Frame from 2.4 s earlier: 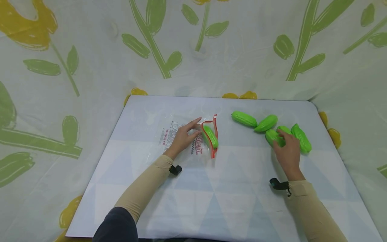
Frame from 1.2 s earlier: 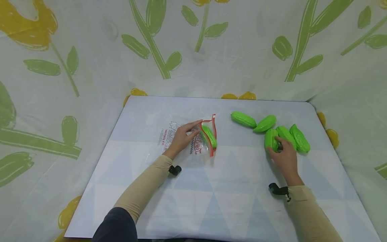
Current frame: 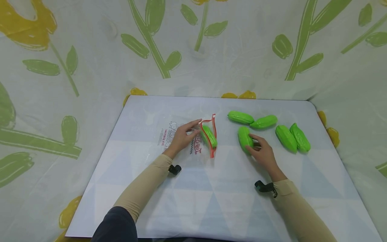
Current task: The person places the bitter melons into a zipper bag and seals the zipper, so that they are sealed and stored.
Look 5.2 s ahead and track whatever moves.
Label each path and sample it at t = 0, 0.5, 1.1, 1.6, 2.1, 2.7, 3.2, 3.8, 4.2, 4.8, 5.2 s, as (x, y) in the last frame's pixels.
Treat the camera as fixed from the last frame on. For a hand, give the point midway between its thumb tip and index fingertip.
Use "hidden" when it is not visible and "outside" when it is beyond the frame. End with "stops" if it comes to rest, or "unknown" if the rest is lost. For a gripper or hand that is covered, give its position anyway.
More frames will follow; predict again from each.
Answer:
green bitter melon: (246, 140) (245, 139) (245, 138) (244, 139) (243, 139) (235, 136) (227, 134) (221, 135) (218, 135) (213, 136) (212, 136)

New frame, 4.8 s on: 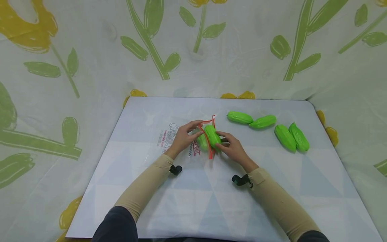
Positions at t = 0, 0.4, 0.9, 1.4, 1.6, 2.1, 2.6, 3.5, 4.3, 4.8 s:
right hand: (214, 139) (213, 139) (212, 139) (211, 139) (210, 139) (210, 139) (209, 140) (219, 139) (245, 137) (270, 135)

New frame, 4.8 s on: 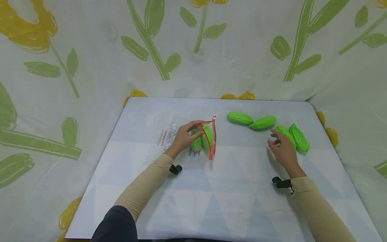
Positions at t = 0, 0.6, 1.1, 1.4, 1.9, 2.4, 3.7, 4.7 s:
green bitter melon: (285, 138) (284, 137) (283, 137) (275, 137) (265, 140) (262, 140) (239, 140) (226, 139)
right hand: (270, 135) (288, 136) (284, 137) (276, 138) (264, 140) (261, 142) (242, 142) (227, 142)

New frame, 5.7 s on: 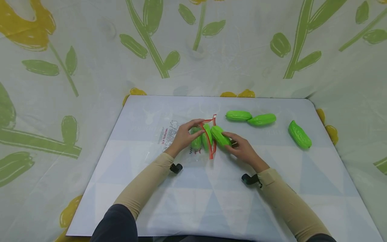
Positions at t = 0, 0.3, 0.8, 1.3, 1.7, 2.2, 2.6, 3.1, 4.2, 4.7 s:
green bitter melon: (221, 137) (220, 137) (217, 138) (216, 138) (215, 138) (213, 138) (211, 137) (208, 138) stops
right hand: (223, 140) (221, 140) (218, 140) (216, 140) (215, 139) (213, 138) (212, 136) (210, 139) (210, 137) (209, 136)

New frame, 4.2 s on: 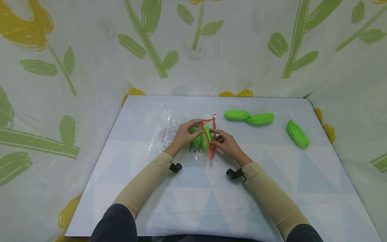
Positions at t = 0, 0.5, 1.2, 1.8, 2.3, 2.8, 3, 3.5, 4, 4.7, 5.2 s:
green bitter melon: (261, 119) (261, 119) (261, 119) (261, 119) (261, 119) (259, 120) (259, 120) (257, 121) (254, 126) (253, 132) (250, 136)
right hand: (209, 136) (208, 135) (216, 135) (235, 131) (252, 123) (263, 118) (265, 117) (263, 119) (261, 125) (255, 131) (250, 133)

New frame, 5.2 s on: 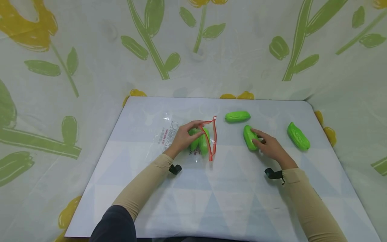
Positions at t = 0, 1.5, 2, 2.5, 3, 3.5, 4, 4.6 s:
green bitter melon: (251, 138) (248, 138) (245, 139) (239, 139) (232, 139) (225, 141) (222, 142) (219, 141)
right hand: (251, 135) (248, 136) (245, 136) (239, 137) (233, 138) (226, 141) (222, 141) (220, 140)

